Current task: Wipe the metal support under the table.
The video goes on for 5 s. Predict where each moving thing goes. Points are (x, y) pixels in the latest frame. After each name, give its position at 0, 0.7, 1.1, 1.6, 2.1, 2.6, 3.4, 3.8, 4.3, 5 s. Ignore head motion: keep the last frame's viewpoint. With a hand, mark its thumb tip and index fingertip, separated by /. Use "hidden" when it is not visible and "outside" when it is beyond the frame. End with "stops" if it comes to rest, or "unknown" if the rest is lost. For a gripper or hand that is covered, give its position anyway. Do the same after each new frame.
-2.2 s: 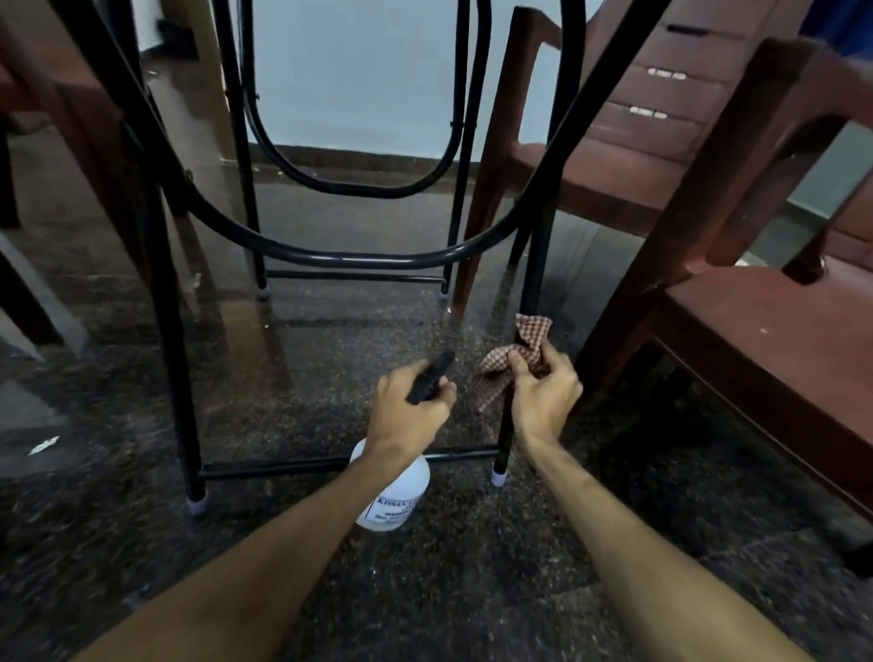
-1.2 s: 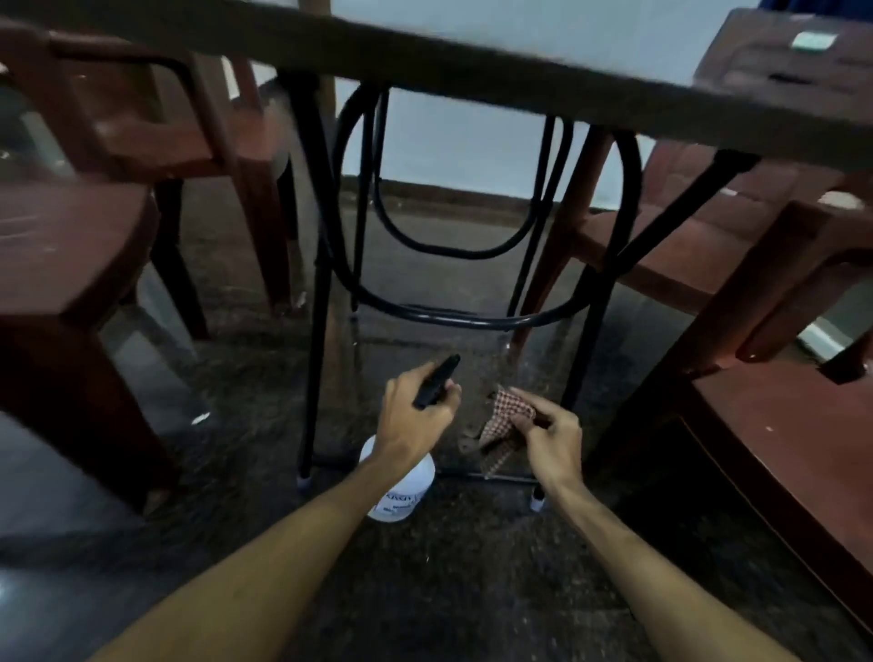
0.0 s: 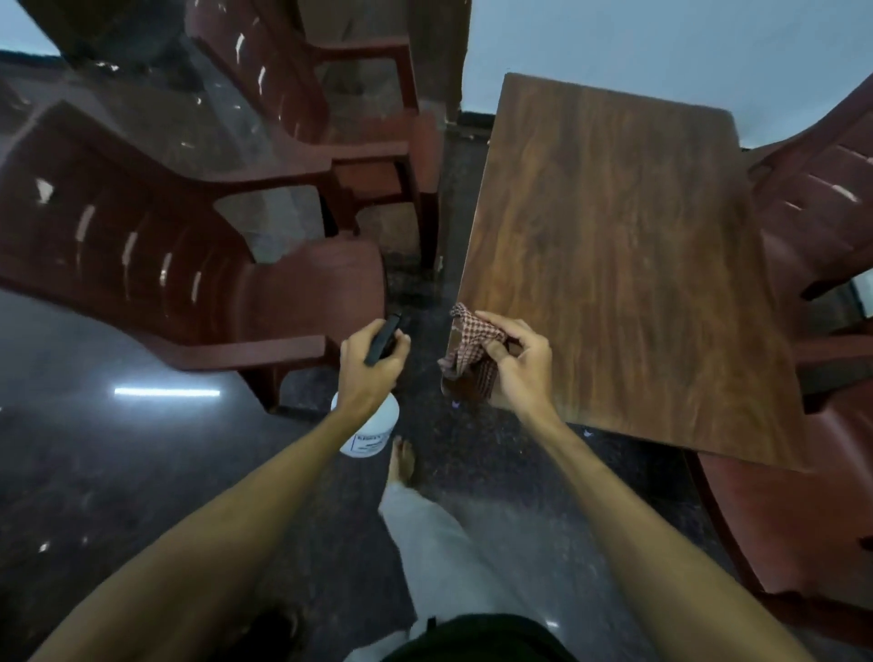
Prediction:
white spray bottle with black nozzle: (374, 423) (428, 188) (459, 123) (491, 51) (539, 13) outside outside (672, 68) (618, 197) (552, 211)
red and white checkered cloth: (469, 341) (522, 181) (540, 107) (571, 38) (612, 14) (629, 8) (693, 25) (662, 101) (602, 212) (513, 203)
left hand: (402, 335)/(398, 349) (476, 137)/(471, 142) (500, 85)/(496, 89) (532, 20)/(527, 23) outside outside outside (690, 89)/(686, 83) (623, 211)/(622, 210) (545, 204)/(544, 214)
right hand: (487, 348)/(478, 315) (528, 188)/(532, 157) (548, 111)/(551, 88) (578, 42)/(584, 20) (616, 20)/outside (632, 13)/outside (689, 29)/(707, 24) (657, 102)/(672, 104) (598, 214)/(607, 212) (507, 197)/(510, 200)

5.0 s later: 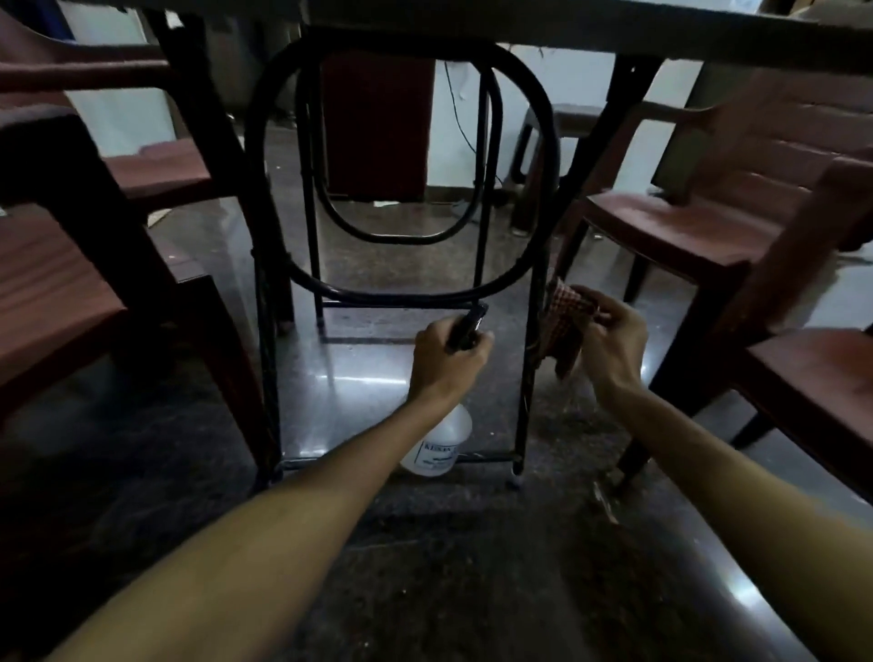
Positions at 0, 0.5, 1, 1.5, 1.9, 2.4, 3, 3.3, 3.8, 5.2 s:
white spray bottle with black nozzle: (442, 438) (471, 414) (458, 426) (461, 434) (465, 437) (469, 455) (462, 462) (463, 475) (465, 498) (446, 554)
red and white checkered cloth: (562, 319) (574, 297) (550, 319) (546, 289) (538, 333) (558, 305) (528, 336) (531, 345) (565, 371) (517, 466)
left hand: (485, 334)/(472, 355) (525, 322)/(507, 339) (497, 339)/(491, 353) (498, 352)/(489, 364) (502, 353)/(493, 366) (508, 373)/(495, 390) (497, 382)/(486, 396) (499, 398)/(488, 411) (504, 421)/(491, 439) (485, 478)/(476, 489)
right hand: (584, 323)/(575, 293) (593, 296)/(587, 269) (556, 297)/(543, 291) (561, 292)/(550, 281) (542, 333)/(534, 322) (574, 308)/(571, 280) (529, 350)/(524, 333) (539, 358)/(530, 342) (580, 377)/(577, 353) (519, 475)/(512, 458)

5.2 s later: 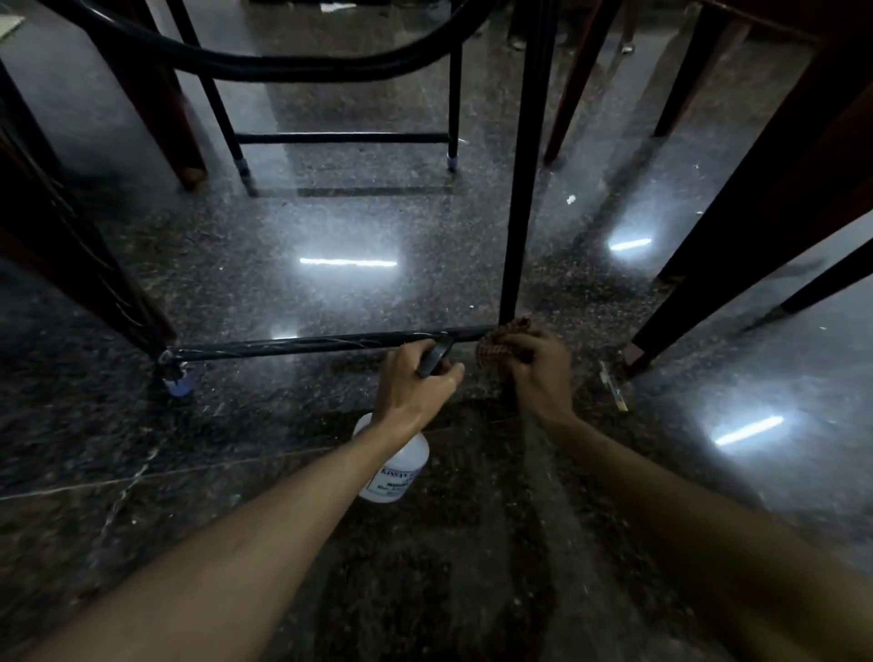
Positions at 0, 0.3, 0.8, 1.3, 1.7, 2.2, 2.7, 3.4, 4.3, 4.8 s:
white spray bottle with black nozzle: (400, 463) (370, 469) (319, 503) (269, 527) (213, 531) (136, 554) (128, 560) (84, 555) (15, 467) outside
red and white checkered cloth: (502, 347) (485, 328) (452, 337) (437, 334) (356, 333) (216, 353) (158, 366) (164, 355) (91, 207) outside
left hand: (456, 364)/(442, 379) (426, 365)/(416, 378) (369, 385)/(357, 400) (314, 396)/(300, 425) (243, 393)/(232, 422) (159, 412)/(145, 430) (134, 406)/(130, 427) (114, 406)/(97, 428) (12, 286)/(0, 311) outside
right hand: (504, 358)/(496, 336) (492, 350)/(479, 322) (471, 350)/(453, 328) (458, 342)/(432, 321) (376, 336)/(359, 324) (246, 365)/(204, 360) (201, 368)/(159, 373) (181, 365)/(158, 356) (149, 213)/(103, 173) outside

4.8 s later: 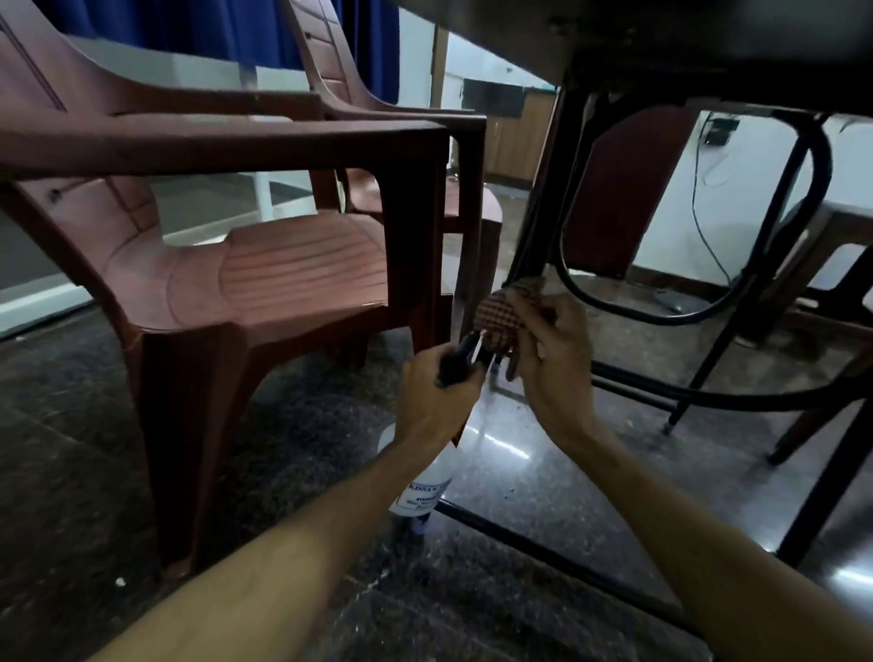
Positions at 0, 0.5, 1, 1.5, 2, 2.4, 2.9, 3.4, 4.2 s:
white spray bottle with black nozzle: (427, 476) (409, 483) (406, 488) (402, 502) (401, 521) (382, 545) (373, 564) (365, 573) (364, 585)
red and white checkered cloth: (501, 318) (482, 354) (494, 401) (467, 371) (491, 391) (464, 454) (451, 432) (452, 497) (469, 458)
left hand: (476, 365)/(471, 377) (453, 372)/(446, 389) (456, 374)/(448, 392) (440, 395)/(435, 411) (438, 416)/(433, 436) (420, 440)/(412, 453) (408, 460)/(401, 479) (403, 469)/(396, 484) (399, 479)/(394, 496)
right hand: (528, 327)/(513, 292) (501, 362)/(487, 335) (510, 385)/(490, 368) (488, 413)/(467, 374) (510, 388)/(496, 364) (475, 436)/(453, 430) (449, 463)/(437, 440) (470, 463)/(459, 457) (481, 454)/(470, 437)

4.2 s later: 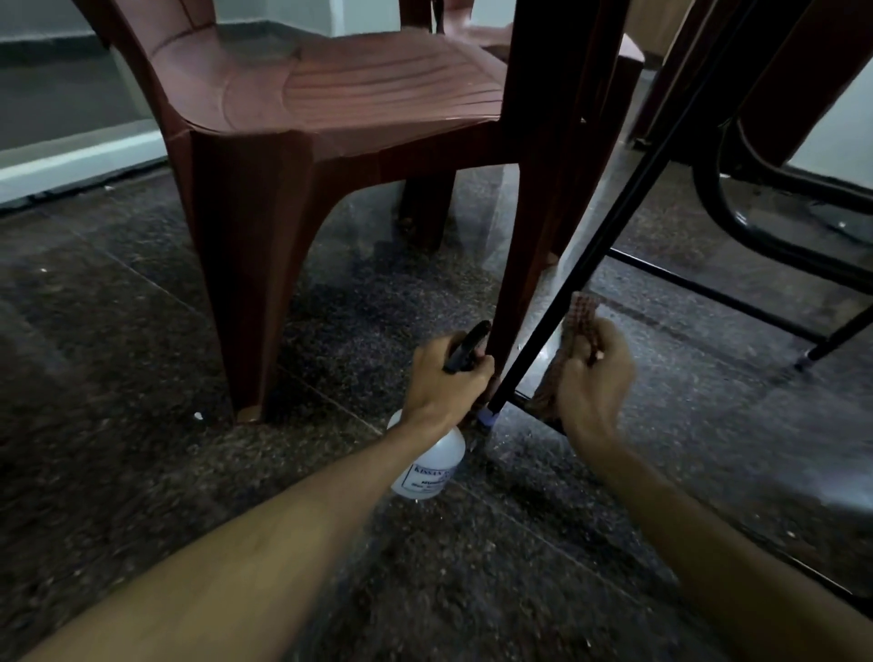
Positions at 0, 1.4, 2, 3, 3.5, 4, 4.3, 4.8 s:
white spray bottle with black nozzle: (432, 461) (433, 510) (425, 500) (523, 547) (623, 605) (688, 625) (713, 642) (735, 618)
red and white checkered cloth: (569, 348) (516, 400) (500, 391) (717, 530) (800, 586) outside outside outside
left hand: (481, 359)/(473, 376) (482, 404)/(479, 417) (479, 398)/(471, 408) (591, 451)/(587, 461) (714, 518)/(696, 531) (784, 544)/(772, 564) (812, 560)/(813, 582) (861, 529)/(842, 543)
right hand: (585, 345)/(574, 324) (544, 426)/(520, 422) (498, 423)/(499, 402) (730, 554)/(731, 512) (799, 610)/(794, 579) outside/(871, 628) outside outside

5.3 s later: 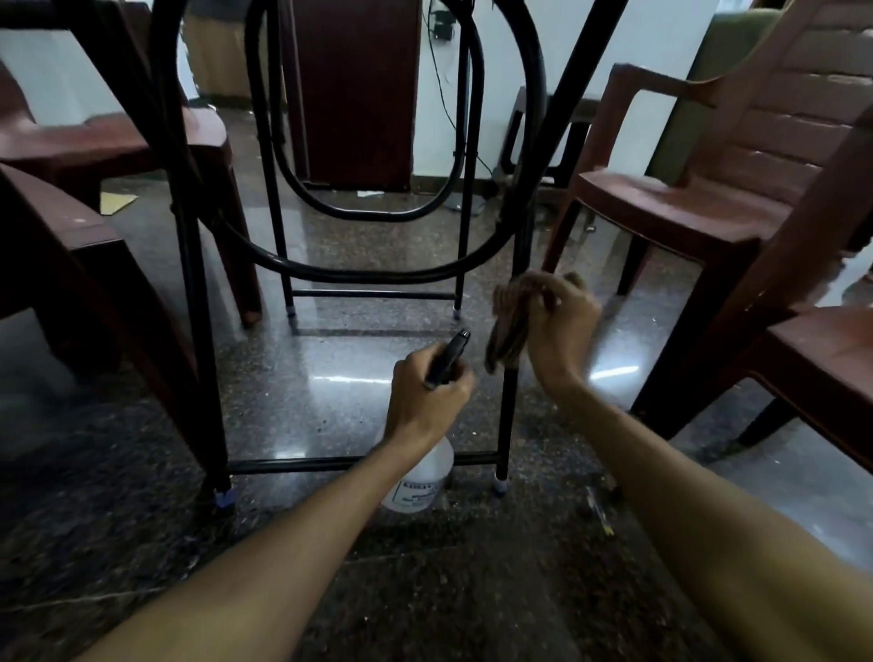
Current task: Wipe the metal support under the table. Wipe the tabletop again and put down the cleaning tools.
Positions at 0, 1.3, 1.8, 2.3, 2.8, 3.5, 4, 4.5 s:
white spray bottle with black nozzle: (424, 474) outside hidden hidden hidden hidden hidden outside
red and white checkered cloth: (511, 314) (268, 508) hidden hidden hidden outside outside outside
left hand: (465, 365)/(453, 382) (148, 481)/(139, 490) unknown
right hand: (542, 296)/(528, 274) (310, 476)/(247, 473) unknown

